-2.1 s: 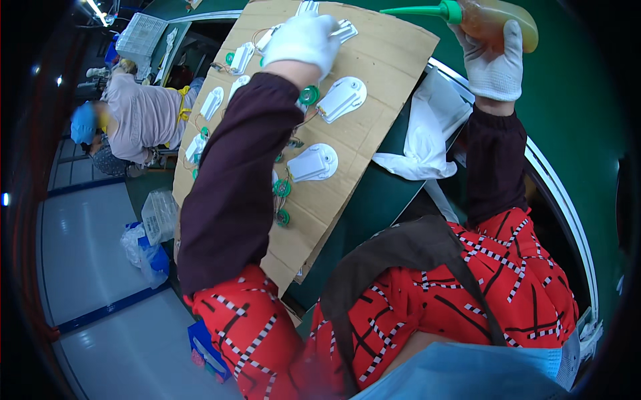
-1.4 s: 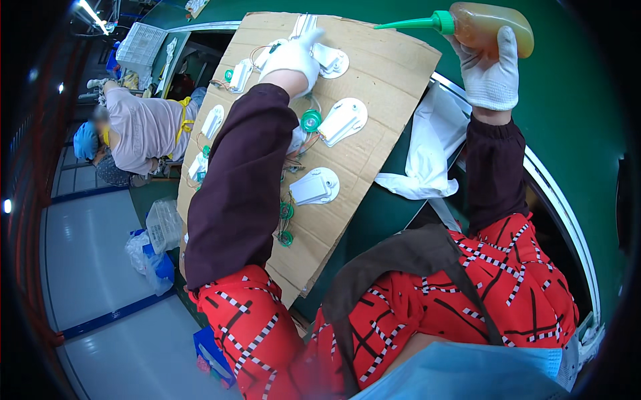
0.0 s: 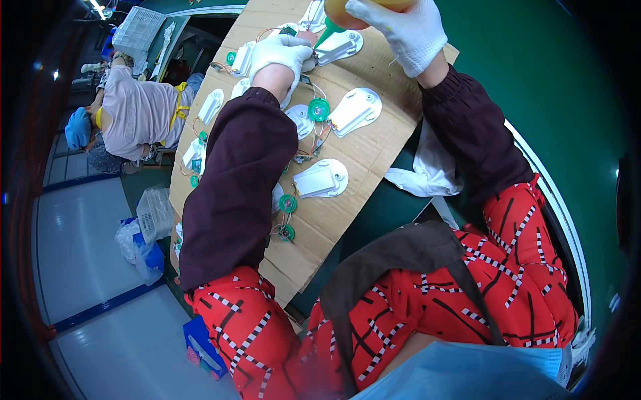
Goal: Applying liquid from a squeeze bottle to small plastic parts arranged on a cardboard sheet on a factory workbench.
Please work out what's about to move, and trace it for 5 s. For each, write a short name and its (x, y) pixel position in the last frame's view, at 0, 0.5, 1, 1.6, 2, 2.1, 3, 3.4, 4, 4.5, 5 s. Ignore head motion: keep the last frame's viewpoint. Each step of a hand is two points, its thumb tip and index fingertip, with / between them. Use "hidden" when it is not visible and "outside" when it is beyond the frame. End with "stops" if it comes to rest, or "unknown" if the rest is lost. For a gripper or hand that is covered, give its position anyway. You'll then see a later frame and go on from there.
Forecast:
amber squeeze bottle with green nozzle: (359, 8) (355, 13) (372, 14) (388, 11) (527, 33) (524, 31) outside outside outside outside outside
white plastic part with wired boards: (314, 15) (314, 15) (314, 15) (314, 15) (314, 15) (314, 15) (336, 16) (362, 23) (357, 22) (338, 23) (335, 25)
left hand: (310, 49)/(310, 45) (313, 49)/(312, 46) (311, 46)/(312, 44) (316, 47)/(316, 43) (305, 37)/(298, 28) (299, 27)/(291, 17) (309, 30)/(305, 25) (312, 20)/outside (343, 24)/(331, 13) (313, 24)/(309, 28) (311, 44)/(303, 43)
right hand: (347, 7)/outside (337, 21)/outside (357, 18)/outside (374, 15)/outside (554, 51)/(524, 19) (553, 48)/(524, 17) outside outside outside outside outside

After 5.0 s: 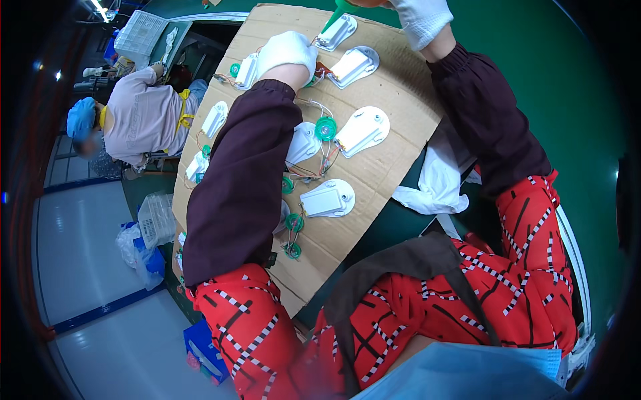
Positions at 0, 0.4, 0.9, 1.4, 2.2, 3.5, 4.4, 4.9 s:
amber squeeze bottle with green nozzle: (359, 3) (348, 14) (347, 19) (362, 19) (339, 18) (522, 46) (441, 97) (452, 101)
left hand: (313, 51)/(305, 50) (311, 51)/(303, 51) (312, 49)/(302, 52) (312, 48)/(301, 52) (311, 51)/(304, 52) (317, 36)/(305, 29) (202, 232)/(186, 205) (232, 276)/(225, 267)
right hand: outside outside outside outside outside (536, 44)/(514, 29) (442, 75)/(450, 58) (457, 34)/(461, 27)

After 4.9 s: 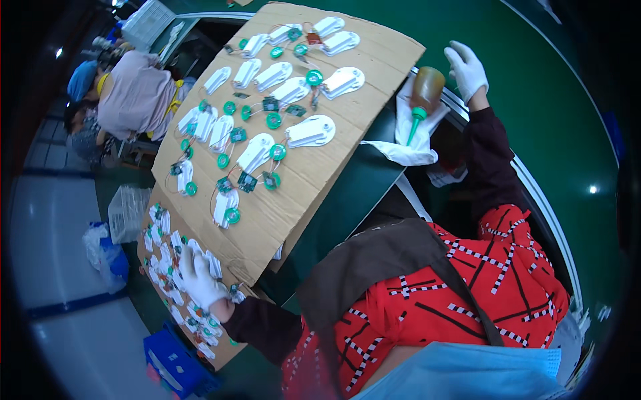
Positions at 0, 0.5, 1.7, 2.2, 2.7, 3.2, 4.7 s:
creased cardboard sheet of parts: (265, 125) (266, 129) (233, 236) (259, 279) (272, 269) (255, 272) (248, 315)
left hand: (192, 256)/(187, 247) (189, 218)/(189, 210) (233, 354)/(219, 343) (315, 386)/(300, 380) (319, 362)/(307, 358) (321, 351)/(312, 353) (405, 211)/(399, 204)
right hand: (444, 48)/(449, 45) outside (221, 34)/(209, 39) (187, 144)/(181, 138) (206, 139)/(193, 129) (352, 121)/(325, 107) outside

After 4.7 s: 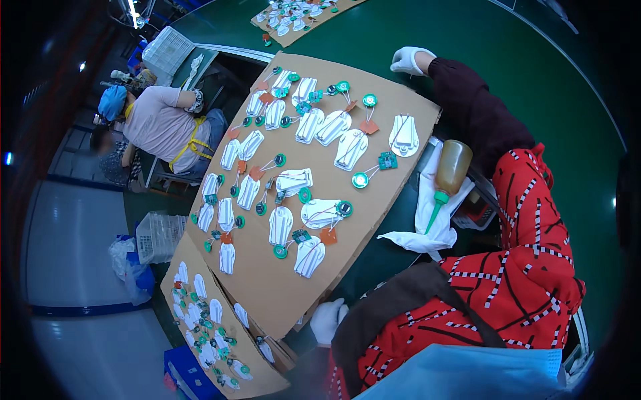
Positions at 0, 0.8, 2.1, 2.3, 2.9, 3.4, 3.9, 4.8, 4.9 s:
cardboard sheet crowded with parts: (301, 14) (301, 14) (300, 31) (303, 33) (318, 36) (321, 38) (329, 30) (426, 63) (427, 64)
left hand: (344, 309)/(341, 301) (340, 284)/(333, 278) (339, 294)/(336, 280) (335, 286)/(331, 274) (337, 287)/(332, 275) (339, 291)/(333, 280) (342, 296)/(336, 284) (345, 317)/(341, 304) (342, 317)/(337, 304)
right hand: (391, 69)/(396, 64) (465, 93)/(460, 95) (313, 66)/(307, 61) (305, 70)/(299, 70) (302, 70)/(301, 68) (298, 72)/(302, 73) (367, 51)/(367, 51) (515, 122)/(510, 118) (515, 125)/(510, 120)

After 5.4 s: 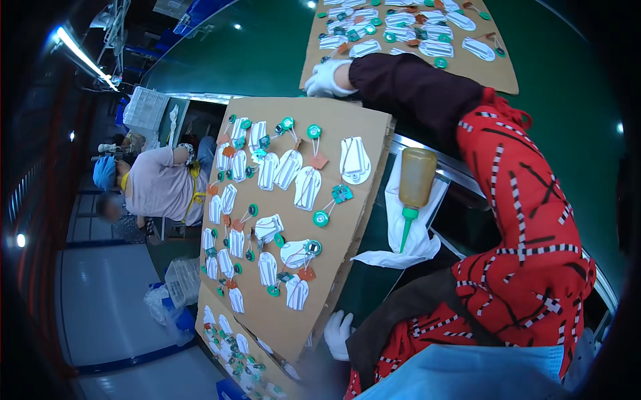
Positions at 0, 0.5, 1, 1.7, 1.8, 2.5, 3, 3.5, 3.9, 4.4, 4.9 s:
cardboard sheet crowded with parts: (403, 32) (403, 32) (403, 32) (403, 32) (403, 32) (443, 36) (442, 42) (443, 39) (441, 38) (382, 64) (244, 229)
white plastic part with wired boards: (261, 71) (292, 78) (320, 85) outside (463, 6) hidden hidden hidden hidden hidden hidden
left hand: (354, 326)/(349, 315) (358, 326)/(351, 315) (359, 325)/(357, 316) (353, 313)/(347, 308) (345, 329)/(341, 320) (332, 64)/(330, 62) (328, 57)/(318, 64) (340, 48)/(336, 50) (325, 52)/(321, 54) (234, 114)/(233, 113) (216, 274)/(215, 266)
right hand: (327, 93)/(314, 96) (339, 94)/(319, 97) (334, 91)/(331, 76) outside (456, 10)/outside (538, 82)/(536, 85) (544, 82)/(537, 81) (543, 88)/(537, 74) (546, 85)/(537, 68) (520, 39)/(504, 24) (380, 72)/(344, 45)

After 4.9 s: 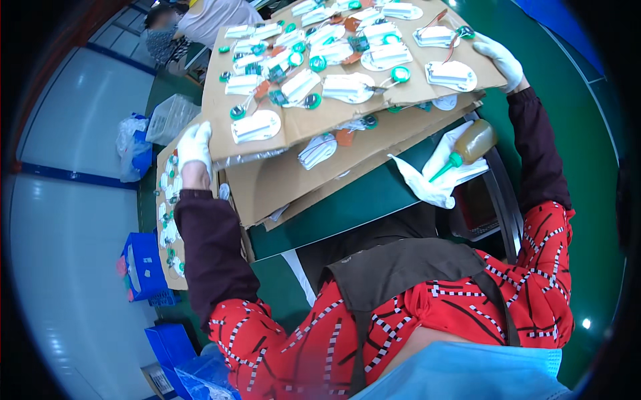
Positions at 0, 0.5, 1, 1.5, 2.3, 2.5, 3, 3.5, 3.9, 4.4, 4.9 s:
amber squeeze bottle with green nozzle: (474, 142) (474, 142) (474, 122) (465, 109) (509, 99) (464, 74) (327, 91) (318, 86) (329, 99) (316, 94) (314, 94)
cardboard sheet crowded with parts: (325, 62) (336, 82) (324, 81) stops
white plastic part with wired boards: (255, 126) (255, 126) (255, 126) (255, 126) (255, 126) (255, 126) (302, 143) (307, 144) (316, 144) stops
white cloth rag: (436, 178) (436, 178) (436, 178) (436, 178) (433, 121) (419, 124) stops
left hand: (207, 124)/(207, 124) (234, 155)/(231, 154) (236, 171)/(218, 161) (426, 182)/(433, 168) (418, 165)/(421, 150) (342, 169)/(346, 163) (290, 145)/(289, 138) (284, 139)/(280, 140) stops
right hand: (474, 45)/(456, 32) (492, 68)/(492, 62) (470, 99)/(492, 114) (474, 84)/(476, 89) (542, 113)/(513, 90) (523, 100)/(485, 69) (399, 96)/(388, 85) (371, 93)/(376, 68) (326, 114)/(337, 81) (312, 107)/(322, 78) (306, 109)/(319, 72)

